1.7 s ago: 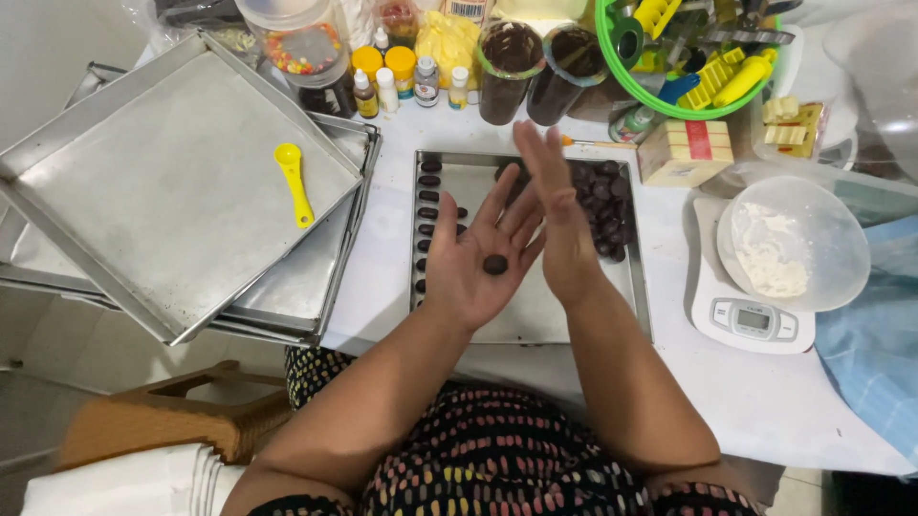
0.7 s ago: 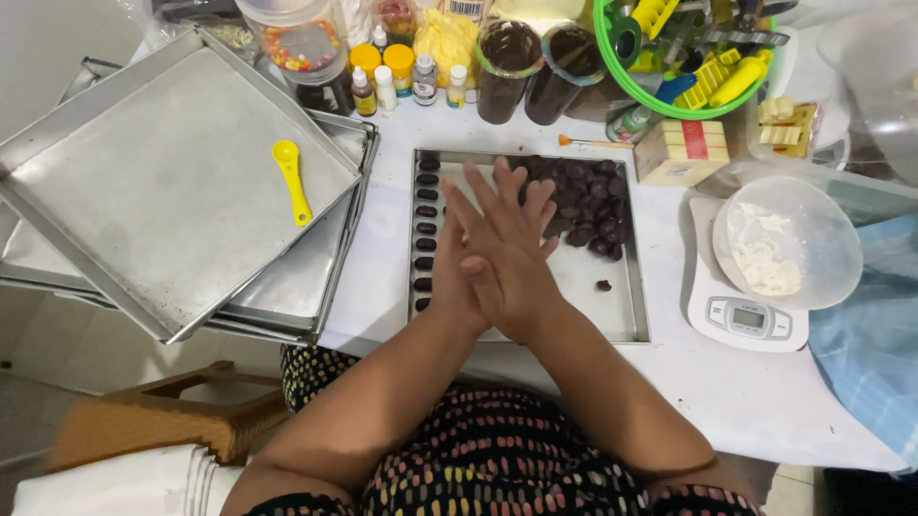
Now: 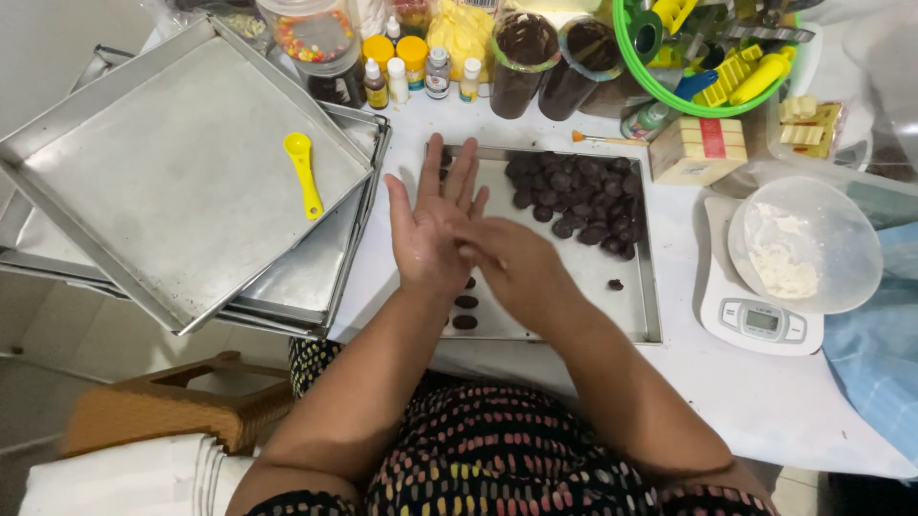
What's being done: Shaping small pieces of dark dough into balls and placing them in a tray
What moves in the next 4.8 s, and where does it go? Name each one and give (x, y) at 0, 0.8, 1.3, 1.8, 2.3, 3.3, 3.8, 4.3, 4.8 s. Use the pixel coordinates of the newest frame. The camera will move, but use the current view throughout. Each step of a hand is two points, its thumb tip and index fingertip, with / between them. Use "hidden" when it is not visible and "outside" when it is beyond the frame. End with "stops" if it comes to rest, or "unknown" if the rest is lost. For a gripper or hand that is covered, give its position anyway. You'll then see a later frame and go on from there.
left hand: (382, 178)/(434, 134) (385, 192)/(395, 157) (385, 192)/(397, 159) (388, 192)/(400, 160) (389, 192)/(401, 161) (471, 190)/(527, 173) (458, 183)/(543, 166) (472, 203)/(536, 175) (500, 211)/(553, 172)
right hand: (463, 245)/(453, 224) (464, 193)/(454, 183) (462, 193)/(455, 190) (552, 142)/(539, 133) (583, 165)/(584, 152) (488, 259)/(478, 239) (466, 315)/(455, 218) (448, 348)/(426, 239) (474, 309)/(458, 203)

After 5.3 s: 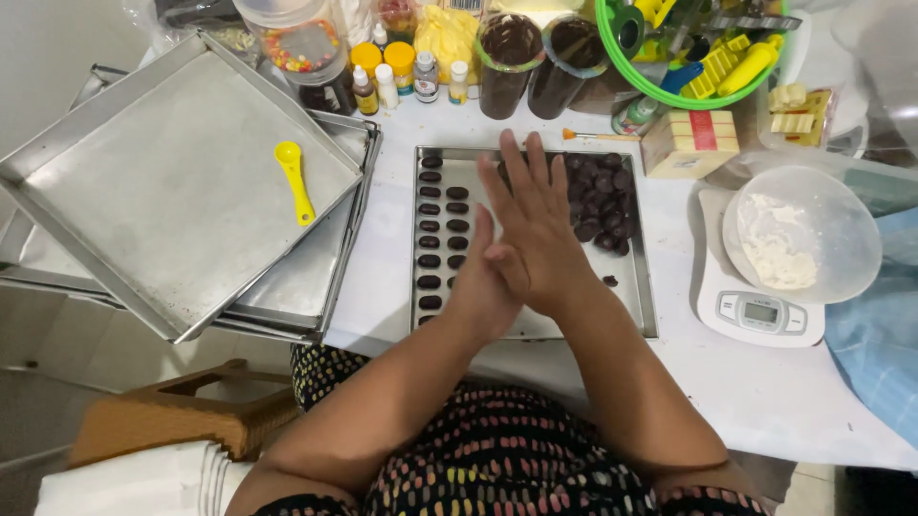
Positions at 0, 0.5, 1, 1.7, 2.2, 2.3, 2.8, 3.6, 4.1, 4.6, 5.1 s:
dark dough piece: hidden hidden hidden hidden hidden hidden (455, 256) (461, 168) (452, 179) stops
left hand: (492, 207)/(540, 175) (446, 190)/(520, 174) (434, 247)/(476, 184) (445, 242)/(474, 182) (461, 195)/(532, 185) (463, 197)/(532, 184) (401, 183)/(476, 142) (368, 199)/(383, 164) (371, 200)/(385, 166) stops
right hand: (481, 274)/(471, 173) (477, 279)/(472, 184) (442, 313)/(433, 213) (443, 283)/(432, 194) (477, 237)/(471, 153) (489, 218)/(496, 139) (461, 267)/(445, 233) (461, 174)/(453, 159) (458, 174)/(445, 171) (496, 152)/(481, 144) (527, 161)/(540, 156)

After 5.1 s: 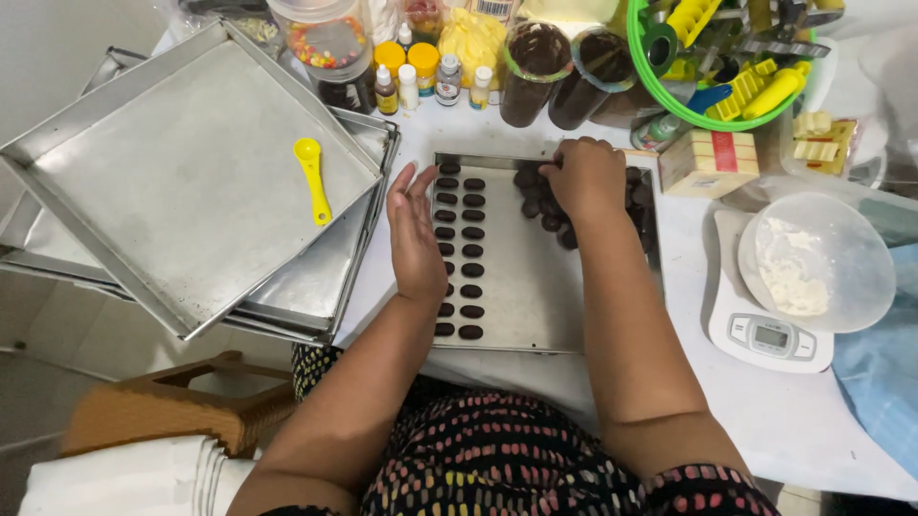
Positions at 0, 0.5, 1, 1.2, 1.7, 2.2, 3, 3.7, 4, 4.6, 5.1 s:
dark dough piece: hidden (576, 146) (492, 252) (493, 271) hidden hidden hidden hidden hidden (509, 278) (495, 215)
left hand: (397, 199)/(409, 167) (394, 197)/(406, 167) (440, 191)/(488, 168) (460, 202)/(521, 184) (478, 202)/(549, 177) (510, 213)/(562, 188) (480, 190)/(556, 178) (500, 198)/(566, 193) (503, 203)/(587, 195) (462, 195)/(542, 171) (410, 187)/(474, 148)
right hand: (547, 166)/(560, 161) (578, 146)/(573, 135) (493, 252)/(493, 230) (489, 279)/(479, 235) (465, 360)/(437, 261) (472, 332)/(455, 228) (466, 347)/(445, 240) (475, 328)/(466, 232) (514, 262)/(514, 163) (588, 221)/(557, 150) (473, 278)/(460, 250)

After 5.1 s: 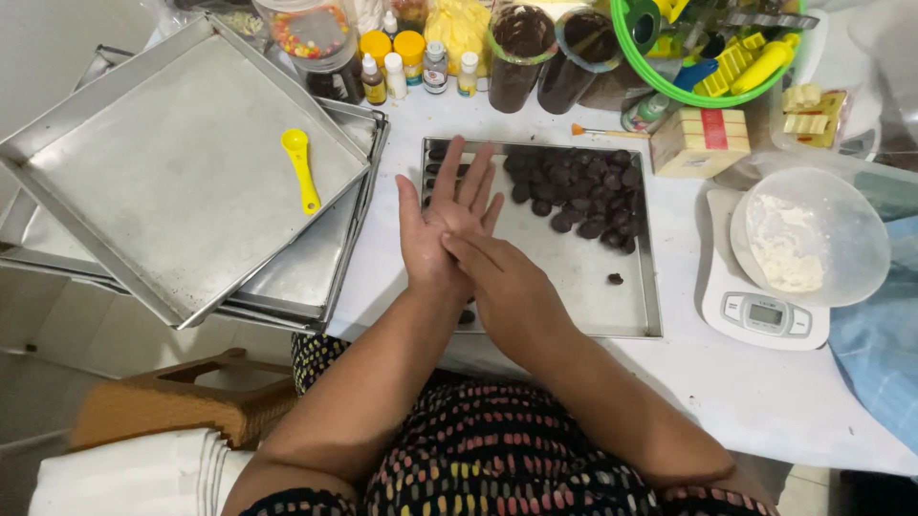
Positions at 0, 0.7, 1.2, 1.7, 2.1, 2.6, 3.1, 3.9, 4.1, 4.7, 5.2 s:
dark dough piece: (482, 205) (471, 148) (461, 160) stops
left hand: (394, 179)/(458, 139) (386, 194)/(404, 161) (384, 192)/(406, 164) (385, 191)/(405, 163) (388, 190)/(408, 163) (390, 192)/(407, 163) (393, 192)/(411, 163) (463, 169)/(511, 153) (477, 166)/(541, 150) (498, 176)/(573, 167) (488, 152)/(559, 137)
right hand: (459, 267)/(446, 240) (476, 151)/(466, 133) (476, 164)/(465, 162) (487, 162)/(474, 163) (477, 170)/(468, 171) (521, 133)/(508, 128) (561, 185)/(553, 178) (494, 232)/(492, 207) (495, 247)/(483, 198) (496, 262)/(488, 166) (506, 249)/(510, 142)

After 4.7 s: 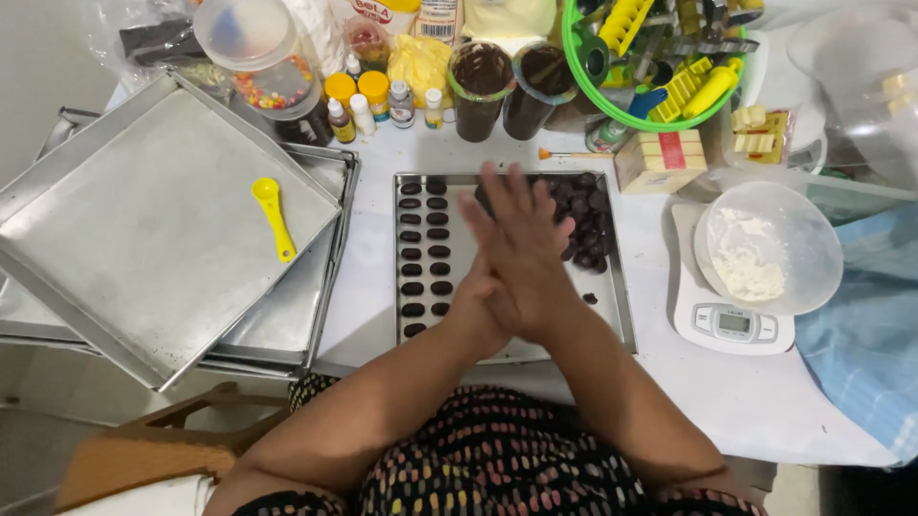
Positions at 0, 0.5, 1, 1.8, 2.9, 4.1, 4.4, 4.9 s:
left hand: (464, 213)/(537, 197) (452, 193)/(521, 170) (429, 189)/(506, 148) (447, 192)/(511, 157) (446, 188)/(517, 167) (443, 218)/(502, 182) (449, 195)/(523, 199) (431, 195)/(513, 167)
right hand: (465, 304)/(450, 209) (473, 292)/(469, 188) (445, 338)/(428, 233) (447, 336)/(429, 231) (478, 264)/(481, 163) (482, 216)/(489, 138) (471, 243)/(473, 161) (549, 190)/(520, 138)

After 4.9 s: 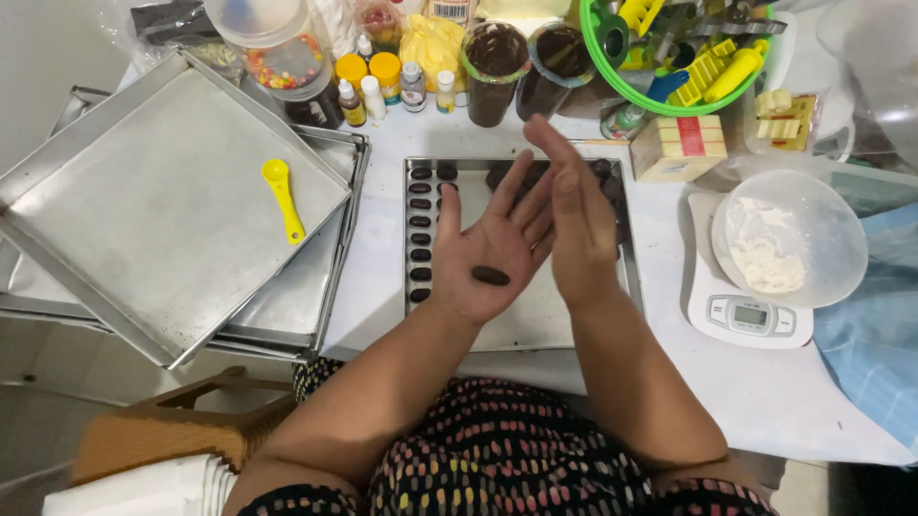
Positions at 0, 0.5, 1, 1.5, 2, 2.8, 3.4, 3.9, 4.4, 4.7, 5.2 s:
dark dough piece: (491, 275) (466, 271) (493, 322) (486, 331) stops
small dark dough scrap: (600, 289) (600, 289) (600, 289) (600, 289) (600, 289) (578, 269) hidden hidden hidden hidden (496, 227)
left hand: (442, 183)/(527, 156) (404, 178)/(471, 142) (371, 198)/(394, 167) (380, 202)/(395, 171) (377, 202)/(393, 172) (407, 212)/(413, 187) (396, 213)/(397, 189) (388, 214)/(391, 191) (387, 212)/(390, 191) (392, 212)/(394, 191) (376, 160)/(387, 139)
right hand: (564, 179)/(535, 125) (481, 275)/(460, 252) (491, 329)/(477, 312) (487, 321)/(481, 318) (487, 326)/(478, 324) (579, 270)/(573, 262) (498, 232)/(488, 233) (491, 235)/(487, 234) (491, 234)/(485, 230) (499, 230)/(489, 222) (517, 197)/(511, 190)

